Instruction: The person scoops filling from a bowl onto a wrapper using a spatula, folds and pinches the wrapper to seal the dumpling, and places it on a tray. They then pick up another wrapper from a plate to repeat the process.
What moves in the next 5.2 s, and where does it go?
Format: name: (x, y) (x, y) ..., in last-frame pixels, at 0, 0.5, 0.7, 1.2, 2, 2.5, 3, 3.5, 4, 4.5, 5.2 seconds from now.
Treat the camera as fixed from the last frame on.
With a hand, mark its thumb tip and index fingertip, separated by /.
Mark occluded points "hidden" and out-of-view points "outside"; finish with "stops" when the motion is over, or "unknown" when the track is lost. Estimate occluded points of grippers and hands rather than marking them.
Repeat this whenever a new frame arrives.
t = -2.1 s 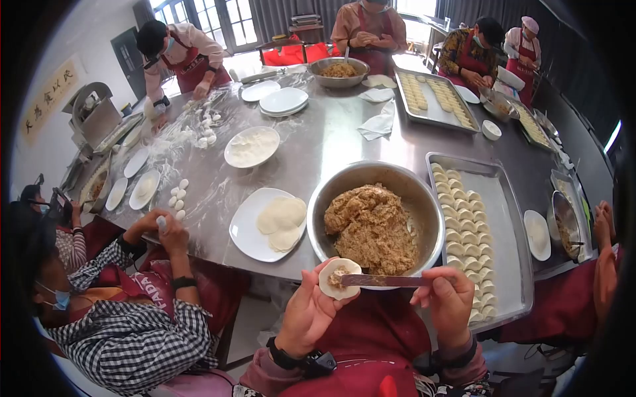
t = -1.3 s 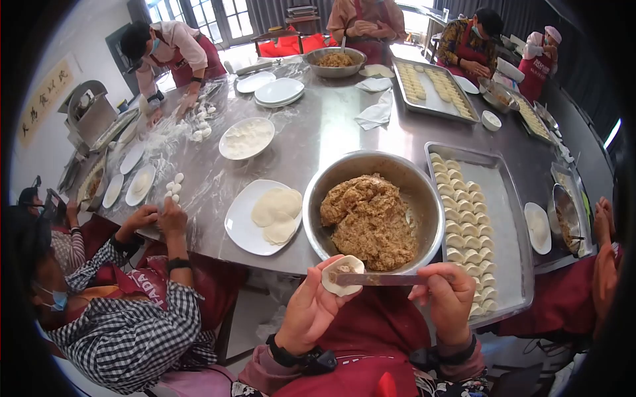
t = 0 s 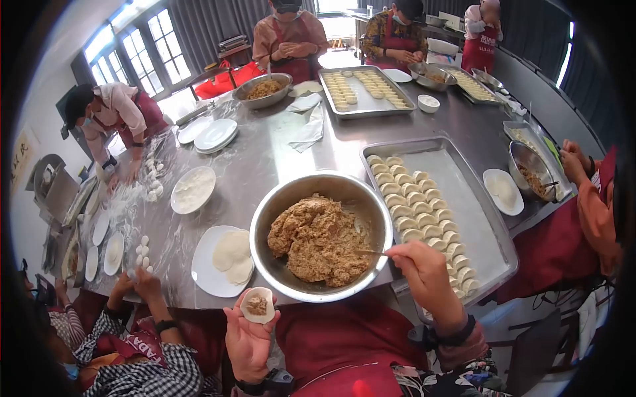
dumpling wrapper with filling: (257, 305) (299, 306) (313, 307) (330, 317) (320, 317) (321, 314) (321, 319) (316, 313) (320, 316) (321, 319) (320, 311)
left hand: (220, 309)/(246, 291) (256, 305)/(291, 288) (270, 303)/(307, 287) (316, 317)/(333, 298) (318, 323)/(319, 301) (324, 323)/(320, 299) (326, 324)/(323, 308) (319, 318)/(315, 300) (322, 318)/(319, 298) (330, 324)/(328, 304) (321, 319)/(313, 290)
right hand: (398, 255)/(392, 251) (397, 238)/(400, 228) (390, 272)/(397, 256) (344, 327)/(344, 322) (351, 302)/(349, 294) (337, 317)/(339, 306) (337, 321)/(340, 309) (334, 315)/(336, 310) (337, 314)/(337, 308) (330, 318)/(334, 314) (334, 310)/(337, 305)

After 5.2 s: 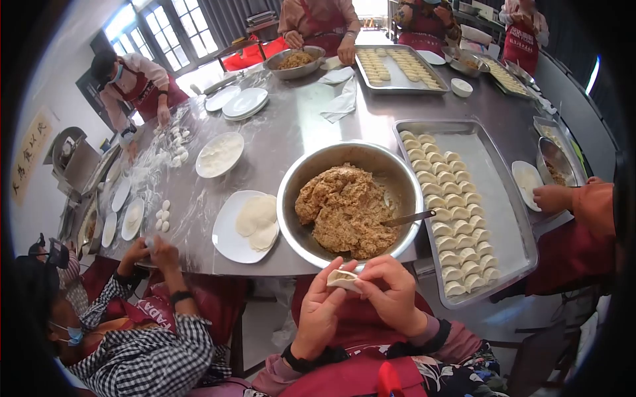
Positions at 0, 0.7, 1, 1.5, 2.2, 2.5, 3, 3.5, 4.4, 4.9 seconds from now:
flat metal spatula: (409, 218) (409, 218) (391, 225) (411, 225) (367, 282) (372, 284) (393, 285) (390, 283) (378, 287) (379, 286)
dumpling wrapper with filling: (345, 281) (304, 277) (294, 279) (310, 279) (329, 288) (326, 285) (325, 286) (323, 289) (327, 289) (331, 288)
left hand: (345, 290)/(339, 258) (308, 283)/(295, 256) (302, 286)/(290, 258) (316, 288)/(307, 255) (334, 294)/(324, 258) (332, 293)/(326, 265) (332, 292)/(327, 269) (332, 293)/(330, 272) (333, 292)/(327, 266) (336, 291)/(331, 265)
right hand: (360, 281)/(364, 276) (435, 238)/(448, 216) (397, 227)/(395, 219) (460, 225)/(447, 221) (423, 275)/(407, 273) (424, 281)/(413, 278) (437, 277)/(431, 272) (425, 278)/(424, 276) (409, 284)/(407, 280) (415, 276)/(408, 274)

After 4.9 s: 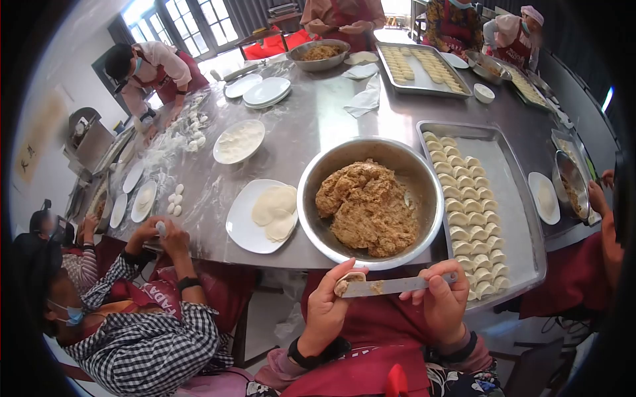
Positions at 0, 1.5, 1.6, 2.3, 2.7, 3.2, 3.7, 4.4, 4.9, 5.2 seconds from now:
flat metal spatula: (397, 286) (424, 237) stops
dumpling wrapper with filling: (349, 284) (339, 291) (340, 291) (352, 286) (357, 291) (355, 284) (362, 291) stops
left hand: (353, 287)/(351, 260) (334, 297)/(338, 273) (337, 297)/(342, 275) (351, 293)/(355, 273) (359, 297)/(365, 279) (350, 289)/(352, 267) (359, 296)/(362, 275) (356, 294)/(357, 273) (358, 296)/(358, 273) (360, 294)/(364, 274)
right hand: (436, 278)/(429, 276) (372, 299)/(378, 280) (355, 305)/(361, 279) (361, 291)/(369, 281) (365, 292)/(371, 287) (366, 290)/(369, 284) (365, 292)/(372, 286) stops

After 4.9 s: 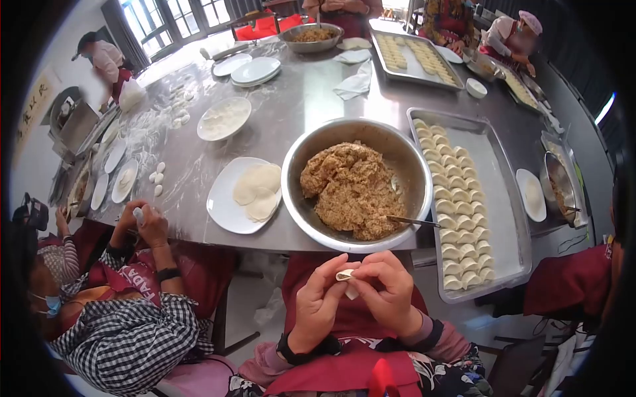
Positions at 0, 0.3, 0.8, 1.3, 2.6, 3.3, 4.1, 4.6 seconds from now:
dumpling wrapper with filling: (348, 280) (350, 278) (361, 282) (356, 283) (352, 284) (349, 271) (365, 277) (356, 280)
left hand: (344, 281)/(344, 256) (347, 278)/(351, 258) (356, 288)/(358, 261) (350, 291)/(352, 262) (358, 291)/(351, 270) (322, 277)/(339, 250) (325, 259)/(366, 250) (329, 257)/(367, 255)
right hand: (352, 280)/(356, 271) (353, 280)/(360, 274) (361, 280)/(366, 273) (359, 280)/(365, 271) (355, 293)/(349, 282) (347, 274)/(345, 250) (374, 273)/(368, 254) (357, 282)/(352, 269)

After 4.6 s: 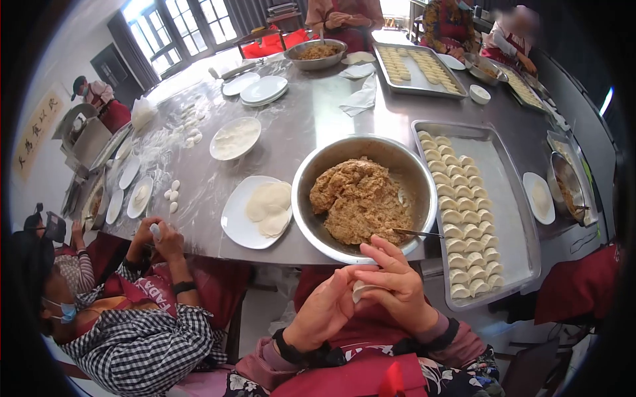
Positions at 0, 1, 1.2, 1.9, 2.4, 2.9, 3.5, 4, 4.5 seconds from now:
dumpling wrapper with filling: (362, 290) (362, 298) (362, 299) (378, 291) (366, 305) (419, 290) (507, 164) (460, 148) hidden
left hand: (335, 269)/(372, 266) (353, 283)/(374, 293) (354, 282)/(379, 286) (346, 268)/(388, 262) (349, 278)/(380, 269) (370, 262)/(394, 251) (291, 251)/(310, 236) (271, 232)/(281, 221) unknown
right hand: (363, 292)/(358, 280) (356, 314)/(351, 306) (362, 314)/(356, 304) (389, 290)/(377, 272) (368, 314)/(360, 294) (429, 293)/(433, 272) (506, 165)/(505, 163) (460, 147)/(460, 146) unknown

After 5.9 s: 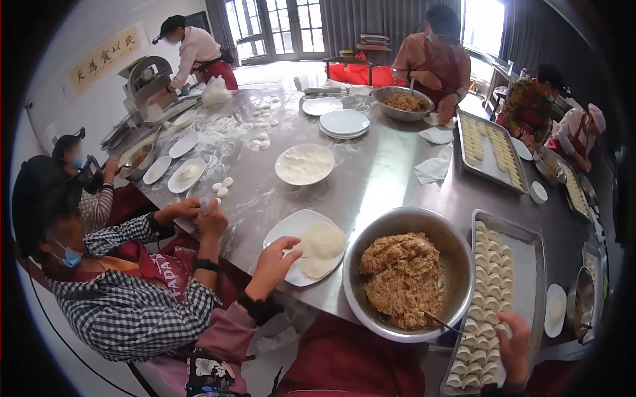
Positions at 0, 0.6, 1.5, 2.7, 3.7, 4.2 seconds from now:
flat metal spatula: (443, 324) (443, 324) (443, 324) (436, 316) (446, 285) (451, 288)
round empty dumpling wrapper: (321, 241) (321, 241) (318, 241) (277, 265) (295, 291) (326, 306)
left hand: (298, 252)/(297, 243) (296, 239)/(294, 234) (303, 237)/(298, 234) (266, 263)/(272, 253) (275, 287)/(288, 277) (301, 297)/(318, 288)
right hand: (499, 332)/(503, 317) (467, 386)/(469, 377) (457, 388)/(459, 378) (442, 322)/(442, 316) (458, 298)/(458, 289) (470, 295)/(466, 288)

